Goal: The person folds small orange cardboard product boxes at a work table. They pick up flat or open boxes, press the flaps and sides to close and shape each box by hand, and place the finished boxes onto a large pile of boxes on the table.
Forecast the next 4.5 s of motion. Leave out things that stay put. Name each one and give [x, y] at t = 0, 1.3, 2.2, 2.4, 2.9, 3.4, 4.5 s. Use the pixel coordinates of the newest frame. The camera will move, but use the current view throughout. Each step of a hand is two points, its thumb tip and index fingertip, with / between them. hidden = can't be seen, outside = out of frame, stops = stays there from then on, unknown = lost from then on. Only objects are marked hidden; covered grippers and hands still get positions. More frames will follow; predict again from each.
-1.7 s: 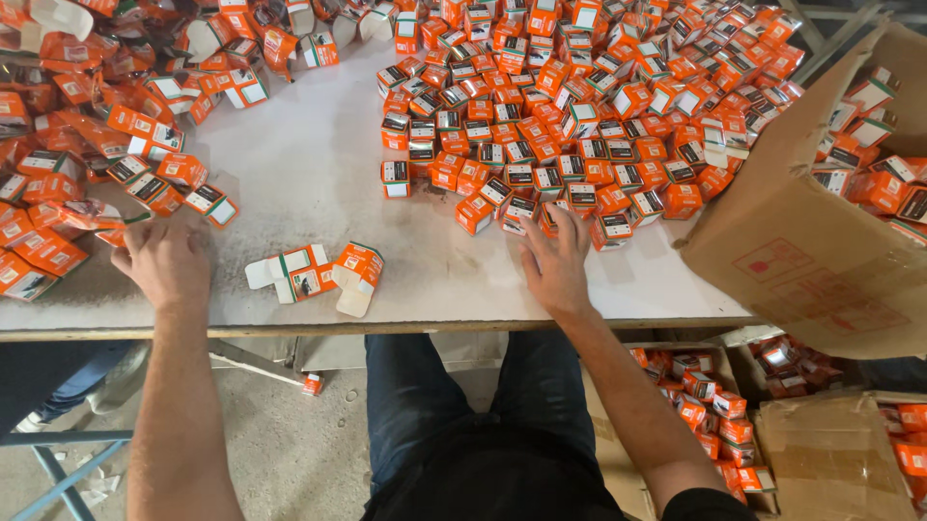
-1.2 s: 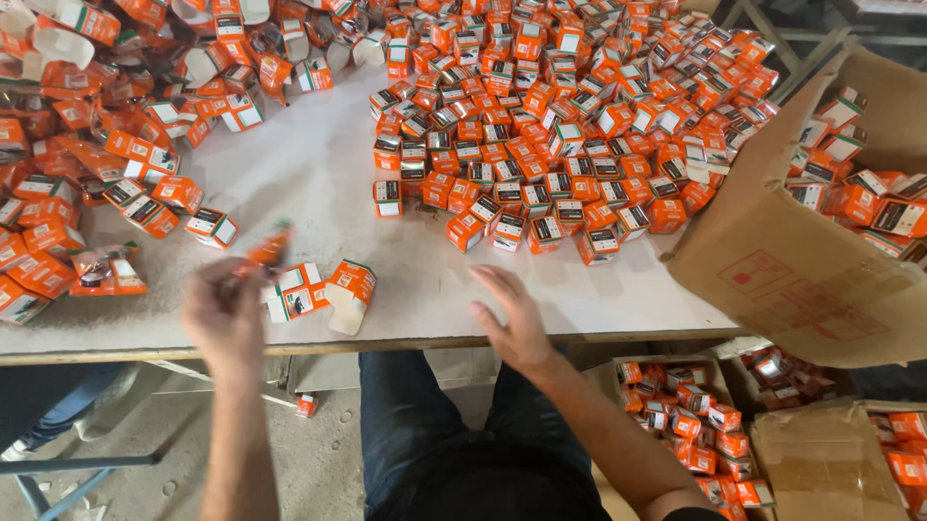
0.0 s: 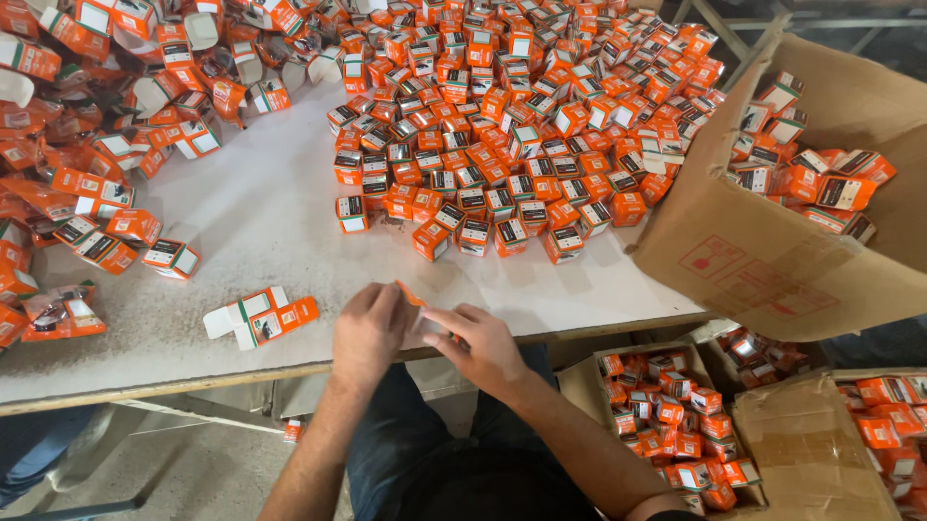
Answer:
small orange product box: [410, 307] [435, 298] [436, 297] [437, 295] [448, 299] [437, 301] [445, 301]
orange plastic packet: hidden [492, 293] [440, 305] [439, 303] [448, 305] hidden hidden
left hand: [398, 310]/[394, 294] [443, 321]/[431, 277] [447, 327]/[436, 287] [440, 324]/[414, 293] [437, 328]/[441, 307] [439, 320]/[434, 302] [442, 329]/[440, 313]
right hand: [435, 340]/[432, 314] [479, 309]/[498, 270] [439, 319]/[443, 296] [440, 320]/[446, 297] [462, 311]/[469, 279] [448, 312]/[442, 295] [456, 322]/[443, 298]

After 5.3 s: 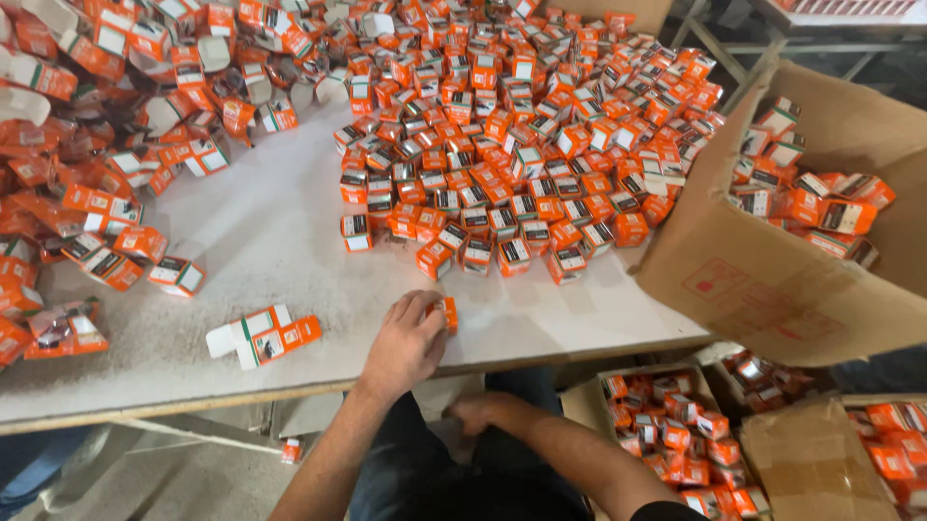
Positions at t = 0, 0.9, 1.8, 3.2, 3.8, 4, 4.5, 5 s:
small orange product box: [446, 313] [449, 351] [396, 254] stops
small orange product box: [200, 156] [200, 156] [200, 156] [200, 156] [234, 290] [252, 276] [441, 334] [433, 329]
left hand: [439, 334]/[441, 318] [457, 382]/[464, 362] [252, 182]/[202, 149] [401, 307]/[397, 278] [244, 293]/[216, 267] [265, 283]/[232, 263] [437, 367]/[436, 327] [427, 355]/[416, 329]
right hand: [462, 438]/[440, 417] [447, 409]/[441, 400] [417, 366]/[411, 320] [381, 347]/[371, 292] [397, 374]/[388, 350] [429, 339]/[426, 334] [453, 328]/[458, 304] [452, 316]/[453, 309]

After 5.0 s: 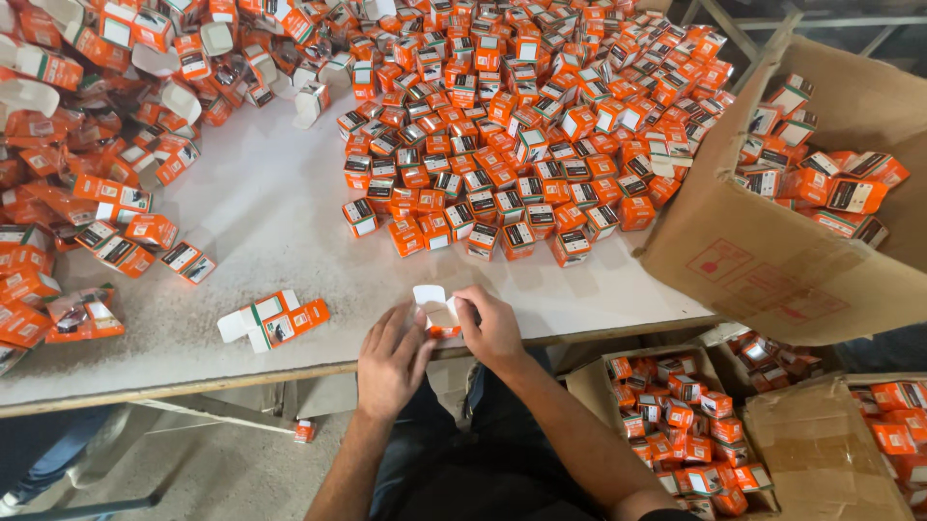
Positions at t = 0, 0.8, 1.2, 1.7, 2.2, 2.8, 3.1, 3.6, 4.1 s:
small orange product box: [439, 314] [432, 308] [442, 303] [441, 312] [443, 308] [447, 318] [445, 321] [456, 302] [492, 250]
orange plastic packet: hidden [478, 314] [454, 307] [449, 322] [454, 313] hidden hidden hidden hidden
orange plastic packet: [83, 314] [83, 314] [83, 314] [83, 314] [83, 314] [83, 314] [83, 314] [83, 314] [136, 286]
left hand: [433, 340]/[422, 314] [443, 330]/[426, 287] [451, 338]/[436, 291] [455, 341]/[444, 305] [452, 339]/[444, 316] [457, 342]/[433, 319] [456, 344]/[435, 314] [430, 341]/[426, 323] [135, 286]/[132, 282]
right hand: [458, 301]/[458, 294] [478, 336]/[483, 289] [469, 338]/[440, 314] [452, 324]/[453, 303] [458, 328]/[463, 293] [463, 332]/[456, 299] [459, 330]/[453, 311] [479, 317]/[471, 301] [474, 310]/[468, 281]

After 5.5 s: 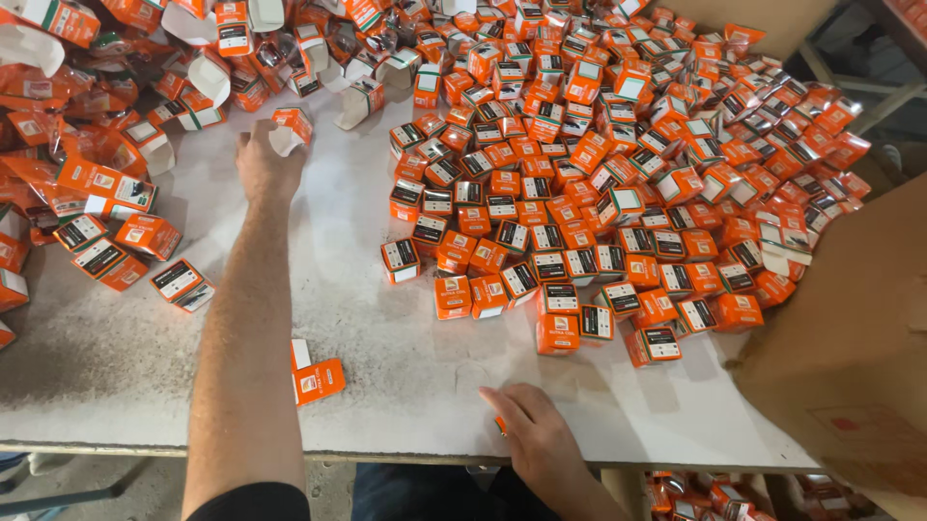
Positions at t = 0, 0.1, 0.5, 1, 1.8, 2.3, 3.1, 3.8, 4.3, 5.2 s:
orange plastic packet: [501, 424] [508, 443] hidden hidden [564, 425] [536, 427] [499, 428] [506, 428] [498, 425] hidden
small orange product box: [290, 130] [294, 128] [307, 120] [322, 110] [503, 389] [502, 369] [498, 376] [502, 374] [504, 376] [501, 398]
left hand: [311, 142]/[277, 112] [312, 135]/[276, 105] [326, 128]/[294, 103] [324, 134]/[316, 109] [466, 427]/[482, 396] [493, 398]/[485, 354] [494, 415]/[496, 365] [502, 414]/[495, 373] [508, 413]/[483, 372] [498, 422]/[482, 402]
right hand: [511, 425]/[489, 392] [513, 431]/[495, 405] [513, 436]/[503, 419] [494, 437]/[496, 422] [528, 369]/[530, 353] [526, 414]/[543, 372] [513, 403]/[515, 379] [509, 408]/[511, 375] [509, 373]/[503, 362] [512, 410]/[509, 373]

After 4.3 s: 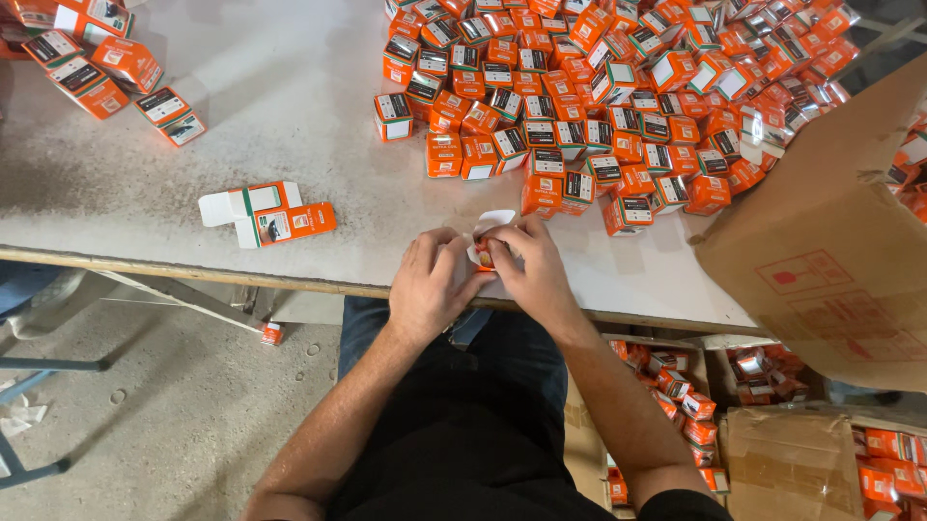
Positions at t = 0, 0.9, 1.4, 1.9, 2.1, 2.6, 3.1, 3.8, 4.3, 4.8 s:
small orange product box: [488, 246] [483, 265] [483, 261] [587, 92] stops
small orange box with black label: [171, 116] [171, 116] [171, 116] [171, 116] [171, 116] [343, 101] [412, 168] stops
small orange product box: [127, 64] [127, 64] [127, 64] [127, 64] [127, 64] [127, 64] [173, 52] [240, 100] [356, 168] hidden
small orange product box: hidden hidden hidden hidden hidden hidden hidden outside [344, 108] [379, 248]
small orange product box: hidden hidden hidden hidden hidden outside outside [141, 50] [190, 117] [260, 214]
orange plastic packet with green edge: hidden hidden hidden hidden hidden [22, 18] [22, 18] [12, 34] [230, 125] [283, 117]
left hand: [489, 279]/[469, 236] [480, 288]/[466, 266] [479, 288]/[475, 268] [261, 123]/[193, 65] [197, 82]/[101, 11] [381, 126]/[357, 74] [271, 85]/[247, 84] [159, 23]/outside [328, 142]/[320, 122] [389, 113]/[385, 108]
right hand: [493, 246]/[487, 236] [493, 279]/[493, 243] [486, 283]/[479, 257] [543, 232]/[559, 197] [524, 261]/[529, 240] [504, 267]/[506, 246] [493, 274]/[494, 253] [523, 290]/[524, 279] [490, 280]/[489, 261] [449, 247]/[468, 196]

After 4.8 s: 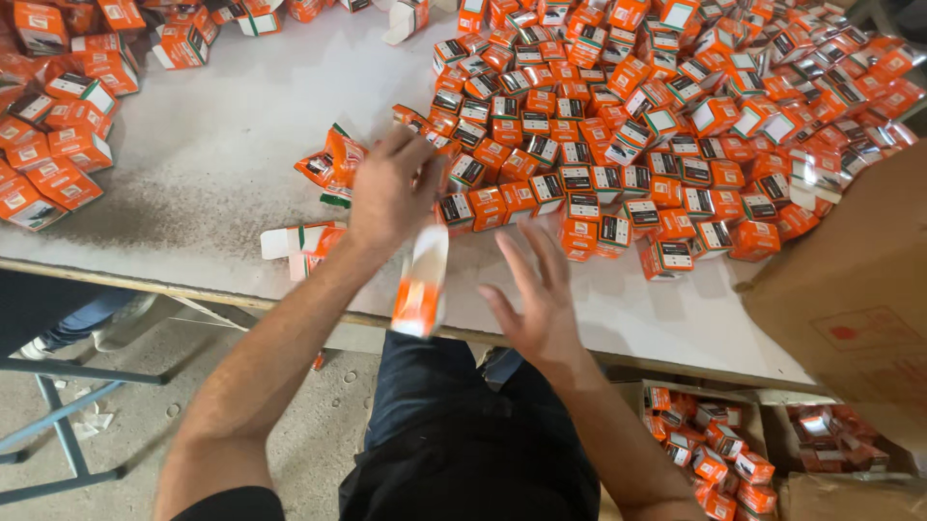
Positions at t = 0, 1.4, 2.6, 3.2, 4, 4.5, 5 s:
small orange product box: [420, 285] [523, 299] [517, 282] [520, 281] [522, 280] [523, 288] [522, 304]
small orange product box: [316, 253] [294, 382] stops
orange plastic packet: hidden [554, 310] [521, 291] [517, 294] [523, 288] [517, 291] hidden
left hand: [434, 161]/[431, 157] [481, 323]/[507, 295] [509, 322]/[515, 270] [522, 313]/[518, 277] [510, 318]/[517, 296] [516, 320]/[517, 292] [514, 329]/[507, 289]
right hand: [487, 287]/[506, 239] [532, 292]/[538, 281] [517, 318]/[510, 288] [532, 297]/[524, 278] [522, 310]/[542, 272] [530, 306]/[549, 271] [527, 314]/[524, 291]

